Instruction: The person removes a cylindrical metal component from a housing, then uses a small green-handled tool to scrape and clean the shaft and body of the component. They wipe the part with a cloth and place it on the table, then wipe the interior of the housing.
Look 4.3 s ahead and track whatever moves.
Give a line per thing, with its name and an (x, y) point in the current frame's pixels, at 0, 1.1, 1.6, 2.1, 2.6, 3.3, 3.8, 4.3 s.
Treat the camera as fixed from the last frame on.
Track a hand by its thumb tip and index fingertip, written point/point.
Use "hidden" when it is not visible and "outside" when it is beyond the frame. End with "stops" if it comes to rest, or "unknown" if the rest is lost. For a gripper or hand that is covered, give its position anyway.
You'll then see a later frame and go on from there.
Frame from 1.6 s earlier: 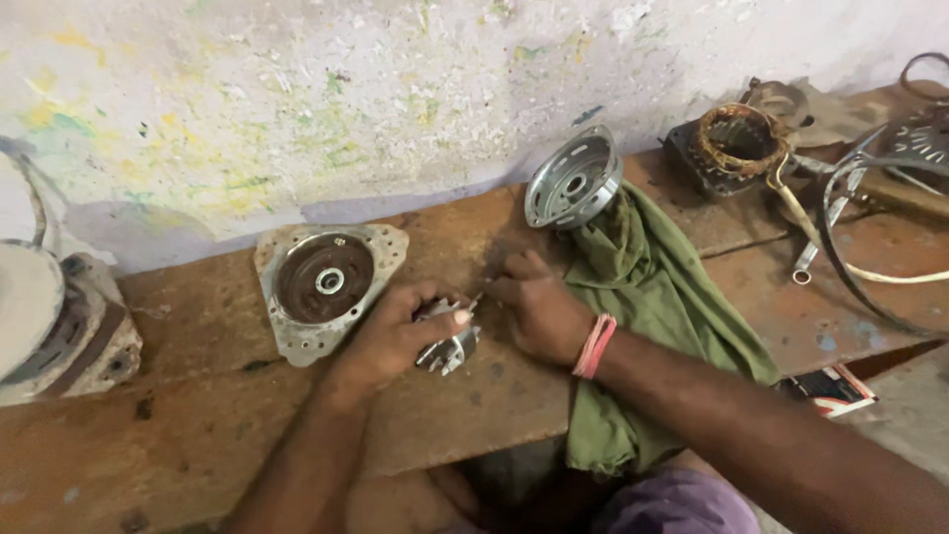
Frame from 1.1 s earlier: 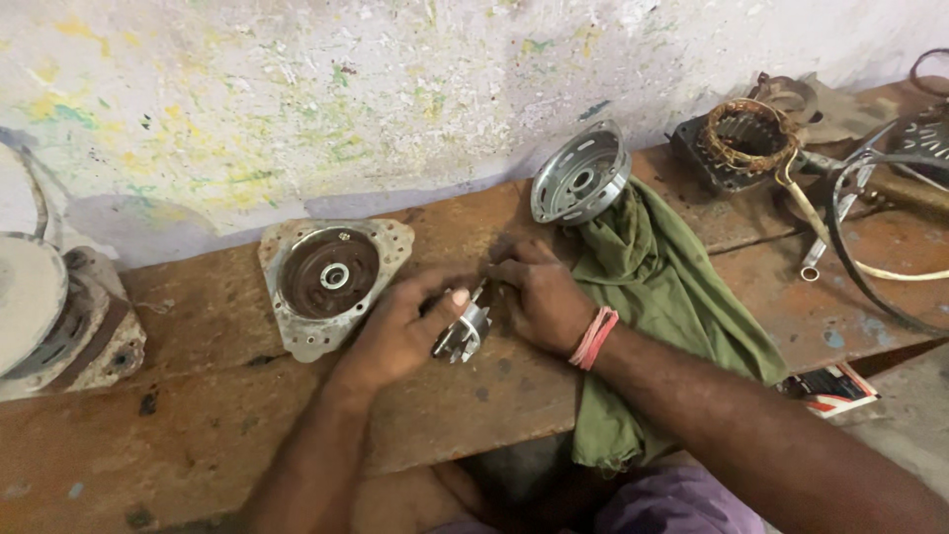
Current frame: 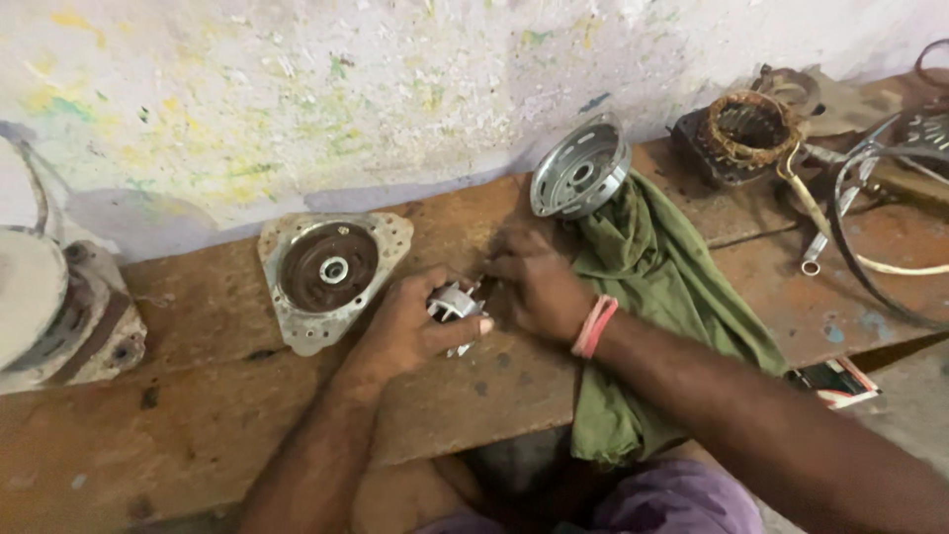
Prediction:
left hand: (484, 329)/(470, 302) (473, 300)/(465, 294) (471, 299)/(464, 297) (471, 308)/(464, 297) (471, 337)/(461, 264) (483, 328)/(454, 278) stops
right hand: (502, 294)/(482, 272) (500, 292)/(477, 275) (499, 296)/(478, 282) (510, 266)/(496, 250) (506, 270)/(494, 245) (499, 278)/(483, 257) (492, 289)/(487, 272) (496, 284)/(483, 258)

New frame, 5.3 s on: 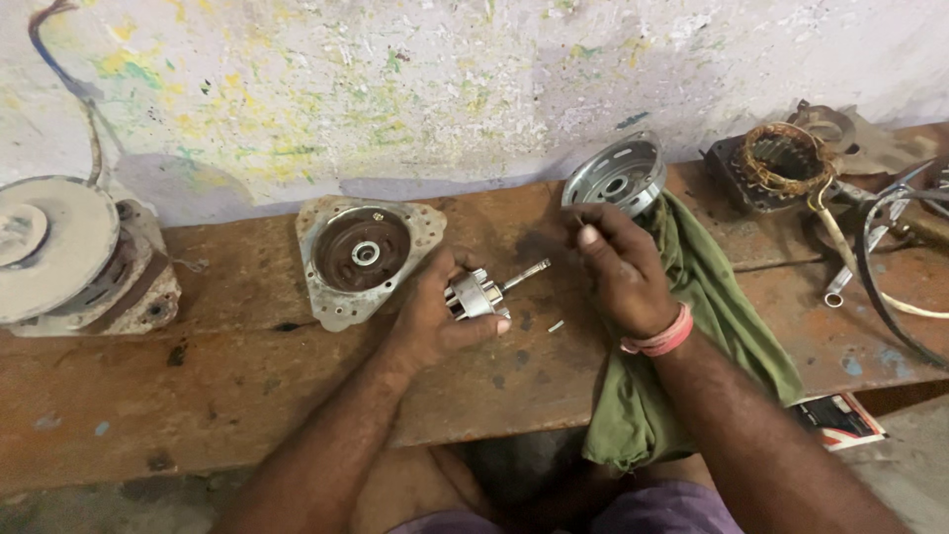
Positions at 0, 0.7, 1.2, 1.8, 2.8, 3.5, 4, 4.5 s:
green-backed sandpaper piece: (560, 227) (570, 231) (545, 231) (533, 258) (540, 273) (531, 270) (527, 282) (545, 317)
left hand: (502, 327)/(480, 268) (499, 323)/(479, 268) (495, 325)/(475, 270) (490, 332)/(478, 273) (488, 326)/(472, 267) (488, 329)/(469, 268) (487, 327)/(467, 267) (478, 337)/(490, 293)
right hand: (580, 236)/(566, 219) (558, 251)/(578, 245) (542, 236)/(549, 229) (538, 277)/(530, 273) (551, 291)/(534, 287) (524, 311)/(509, 251) (522, 287)/(516, 268) (536, 318)/(540, 324)

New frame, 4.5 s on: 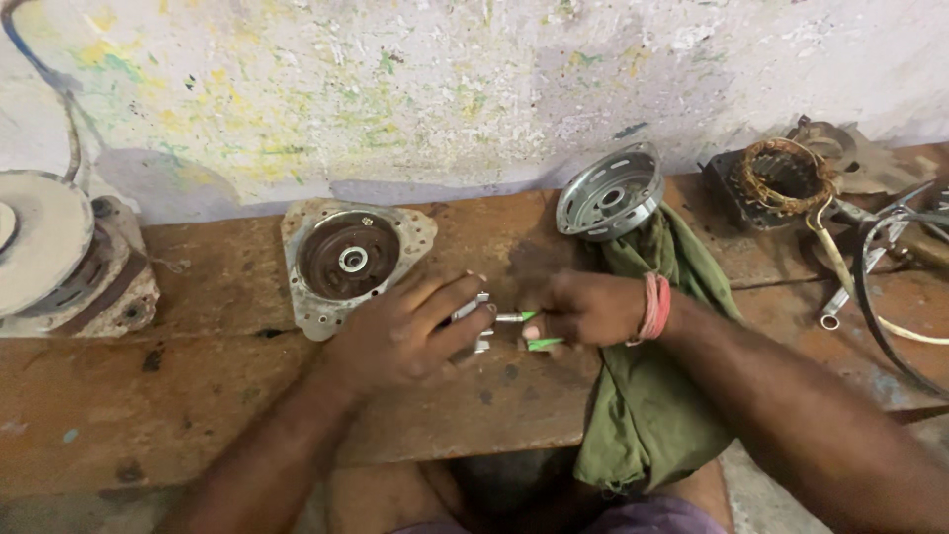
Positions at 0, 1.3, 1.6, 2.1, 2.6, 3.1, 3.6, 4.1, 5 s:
metal rotor with shaft: (473, 320) (462, 271) (456, 270) (463, 253) (464, 236) (464, 245) (468, 247) (464, 252) (470, 270)
green-backed sandpaper piece: (538, 331) (532, 311) (522, 277) (524, 269) (524, 262) (523, 266) (526, 269) (518, 282) (527, 310)
left hand: (469, 350)/(483, 306) (467, 322)/(478, 229) (460, 236)/(461, 238) (466, 243)/(457, 235) (473, 246)/(459, 219) (467, 245)/(460, 223) (476, 259)/(475, 224) (468, 274)/(465, 220) (459, 308)/(458, 195)
right hand: (529, 333)/(533, 337) (513, 300)/(517, 320) (521, 286)/(518, 257) (522, 275)/(523, 244) (518, 276)/(527, 261) (521, 284)/(527, 266) (526, 285)/(527, 268) (514, 289)/(518, 281) (510, 304)/(513, 321)

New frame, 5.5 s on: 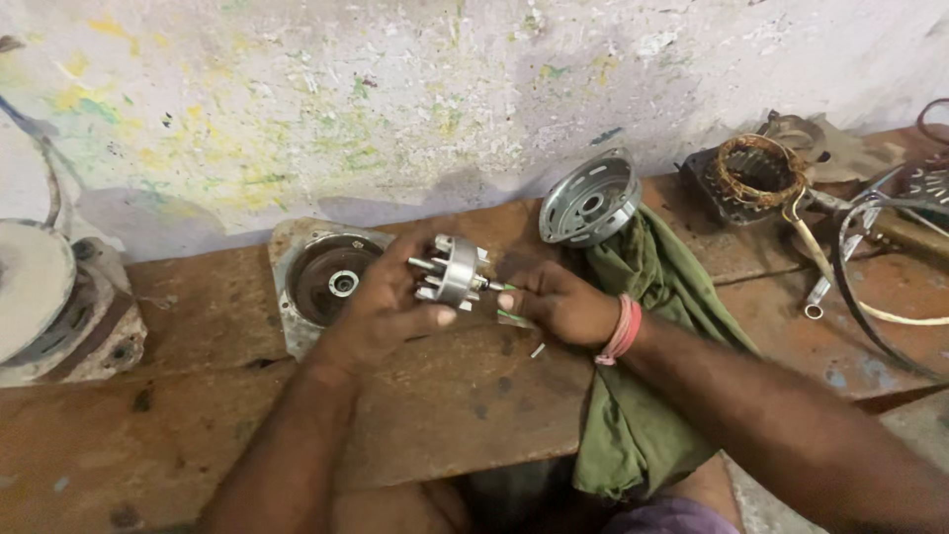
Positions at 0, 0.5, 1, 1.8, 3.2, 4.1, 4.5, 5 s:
metal rotor with shaft: (457, 273) (457, 273) (457, 273) (449, 271) (444, 275) (448, 275) (447, 272) (413, 259)
green-backed sandpaper piece: (513, 309) (512, 308) (512, 309) (495, 281) (503, 291) (515, 322) (512, 316) (528, 246)
left hand: (445, 318)/(443, 224) (450, 315)/(444, 221) (448, 320)/(445, 226) (449, 257)/(435, 232) (442, 269)/(425, 215) (452, 305)/(440, 213) (440, 319)/(424, 205) (398, 228)/(419, 246)
right hand: (498, 306)/(499, 319) (498, 305)/(496, 310) (496, 304)/(502, 316) (499, 295)/(499, 268) (498, 302)/(508, 297) (497, 308)/(507, 330) (497, 300)/(504, 316) (524, 257)/(521, 234)

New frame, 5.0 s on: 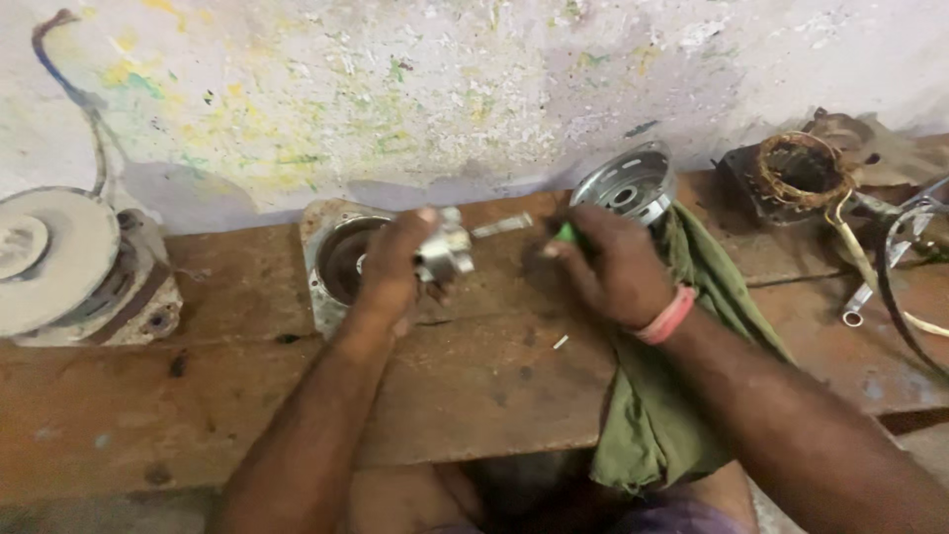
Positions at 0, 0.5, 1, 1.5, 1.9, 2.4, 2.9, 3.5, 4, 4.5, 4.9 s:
metal rotor with shaft: (443, 245) (446, 247) (479, 264) (486, 268) (491, 274) (487, 278) (468, 266) (480, 295) (482, 303) (488, 307) (483, 296)
green-backed sandpaper piece: (564, 236) (516, 322) (516, 322) (516, 322) (516, 322) (516, 322) (514, 301) (549, 260) (532, 287) (524, 245) (506, 273)
left hand: (430, 213)/(450, 233) (436, 229)/(442, 224) (491, 284)/(474, 234) (506, 302)/(479, 230) (510, 316)/(493, 228) (508, 310)/(485, 231) (491, 288)/(454, 223) (501, 323)/(472, 256) (500, 325)/(469, 255) (511, 325)/(488, 263) (507, 320)/(480, 258)
right hand: (555, 248)/(554, 224) (544, 273)/(554, 214) (546, 274)/(551, 255) (555, 254)/(551, 247) (579, 225)/(564, 225) (598, 213)/(581, 210) (511, 331)/(508, 273) (552, 273)/(552, 257) (544, 302)/(532, 272) (522, 252)/(530, 232) (516, 287)/(506, 265)

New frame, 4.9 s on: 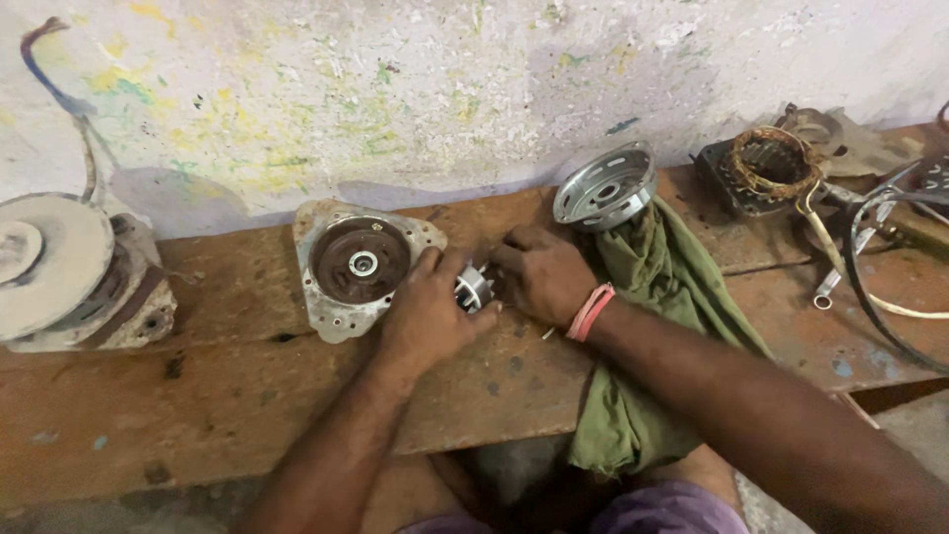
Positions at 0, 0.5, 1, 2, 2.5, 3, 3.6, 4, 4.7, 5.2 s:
metal rotor with shaft: (473, 288) (471, 287) (467, 280) (467, 279) (468, 285) (460, 284) (469, 287) (461, 285) (460, 287) (441, 277)
green-backed sandpaper piece: (495, 264) (502, 249) (498, 257) (497, 263) (504, 241) (494, 266) (504, 254) (500, 260) hidden hidden
left hand: (497, 311)/(469, 251) (490, 312)/(465, 259) (492, 288)/(455, 254) (490, 297)/(442, 255) (487, 314)/(448, 252) (490, 284)/(448, 258) (496, 306)/(451, 258) (494, 292)/(447, 262) (483, 277)/(440, 266) (457, 265)/(425, 245)
right hand: (505, 278)/(494, 257) (501, 288)/(496, 266) (505, 288)/(492, 253) (503, 288)/(495, 257) (505, 289)/(496, 261) (505, 291)/(492, 262) (506, 301)/(493, 259) (510, 287)/(498, 257) (509, 293)/(493, 268) (521, 275)/(520, 256)

